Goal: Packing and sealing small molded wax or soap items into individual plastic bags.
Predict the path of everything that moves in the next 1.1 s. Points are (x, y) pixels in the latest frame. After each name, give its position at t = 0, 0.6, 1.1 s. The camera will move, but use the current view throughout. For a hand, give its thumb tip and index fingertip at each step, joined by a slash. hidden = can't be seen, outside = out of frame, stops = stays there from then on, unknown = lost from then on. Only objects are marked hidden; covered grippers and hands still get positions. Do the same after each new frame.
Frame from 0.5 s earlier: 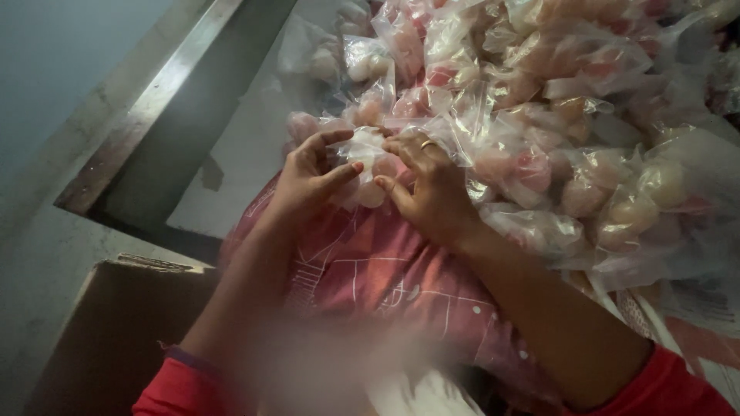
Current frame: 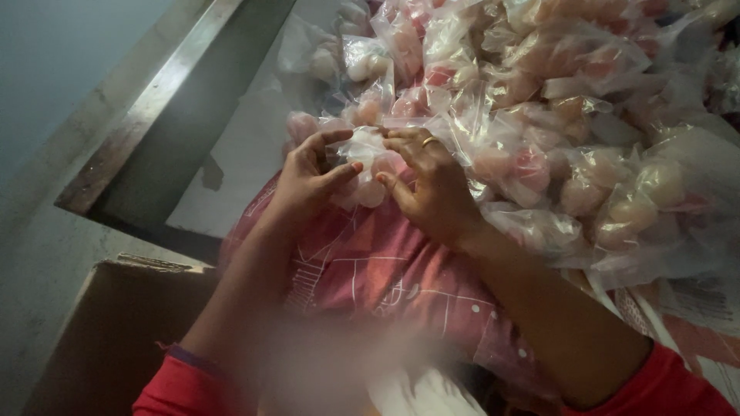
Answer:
right hand: (381, 176)/(384, 142) (380, 175)/(390, 127) (379, 176)/(386, 125)

